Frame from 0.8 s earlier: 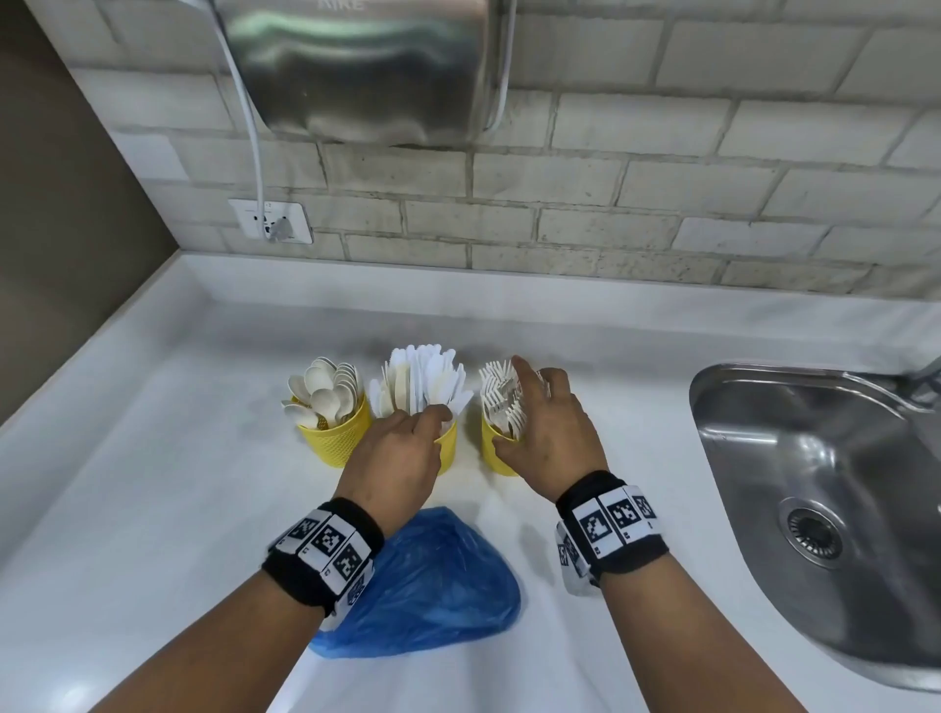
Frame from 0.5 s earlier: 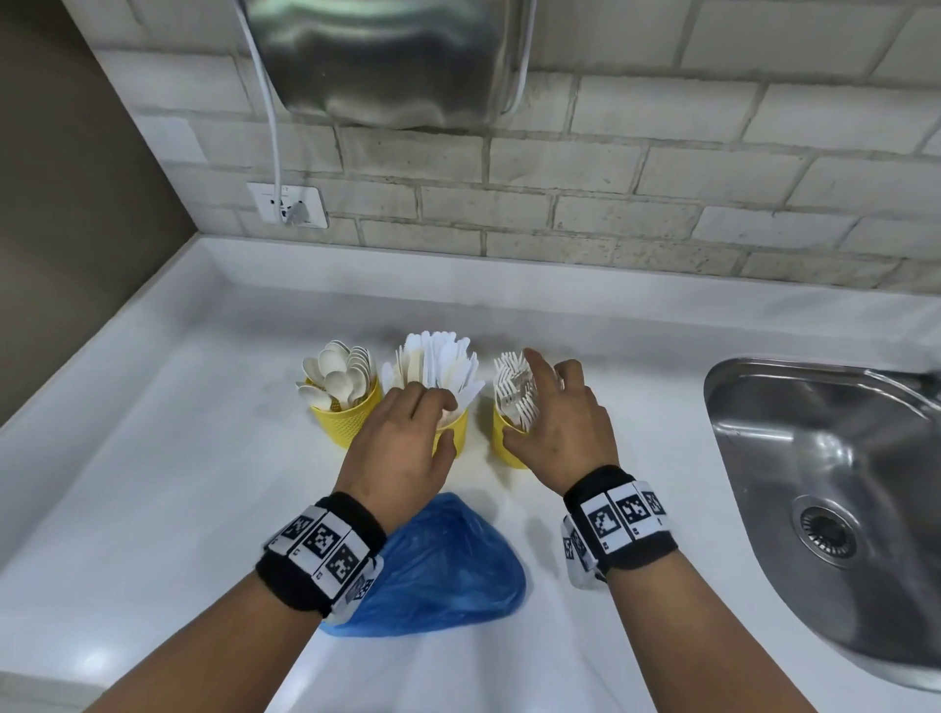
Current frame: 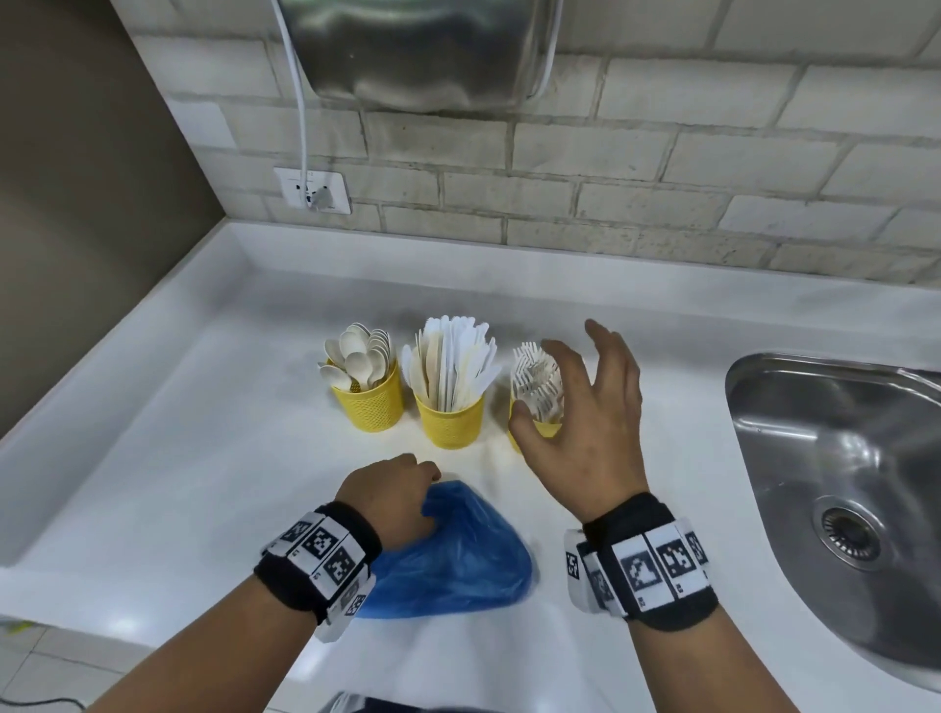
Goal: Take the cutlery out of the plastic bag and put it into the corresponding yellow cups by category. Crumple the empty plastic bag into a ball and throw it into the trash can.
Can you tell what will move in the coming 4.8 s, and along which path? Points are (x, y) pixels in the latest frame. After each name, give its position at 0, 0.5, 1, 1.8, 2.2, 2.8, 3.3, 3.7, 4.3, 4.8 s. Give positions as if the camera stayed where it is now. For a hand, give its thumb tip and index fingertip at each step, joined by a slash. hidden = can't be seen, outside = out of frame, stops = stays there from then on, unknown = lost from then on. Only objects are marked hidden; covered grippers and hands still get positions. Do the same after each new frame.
blue plastic bag: (453, 556) (452, 509) (363, 487) (267, 629) (414, 606) (418, 609) outside (421, 661) outside outside
left hand: (436, 510)/(438, 474) (468, 488)/(481, 478) (348, 479)/(361, 476) (312, 534)/(337, 550) (357, 652)/(351, 638) (434, 463)/(432, 458) (485, 694)/(497, 682) (427, 585)/(439, 575) (404, 634)/(409, 688) outside
right hand: (523, 403)/(547, 348) (433, 518)/(450, 404) (419, 479)/(414, 465) (330, 531)/(328, 439) (504, 533)/(470, 471) (471, 658)/(468, 652) (577, 573)/(532, 514) (440, 627)/(438, 627) outside (449, 608)/(429, 659)

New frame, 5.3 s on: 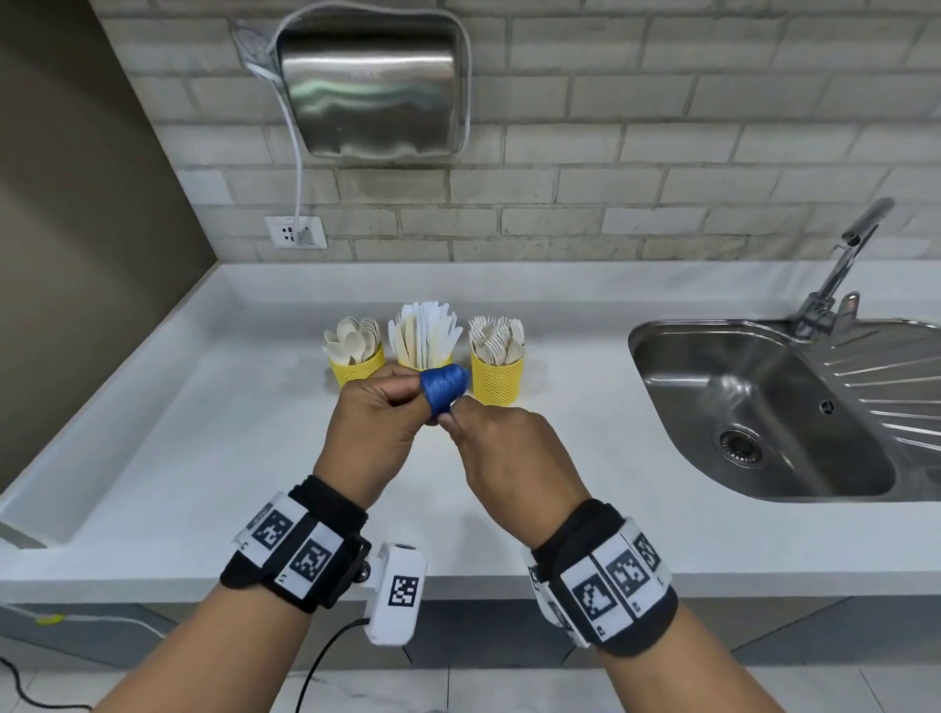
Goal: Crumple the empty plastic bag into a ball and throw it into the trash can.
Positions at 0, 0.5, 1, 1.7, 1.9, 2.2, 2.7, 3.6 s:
blue plastic bag: (443, 388) (449, 384) (455, 390) (473, 397) (475, 397) (493, 395) hidden hidden
left hand: (451, 386)/(451, 398) (460, 392)/(463, 405) (462, 393)/(472, 413) (474, 407)/(465, 394) (471, 404)/(466, 378) (485, 409)/(491, 384) (481, 418)/(482, 401) unknown
right hand: (445, 421)/(459, 437) (457, 383)/(475, 392) (462, 365)/(464, 389) (492, 368)/(485, 412) (494, 365)/(485, 411) (503, 368)/(489, 407) (485, 356)/(481, 413) unknown

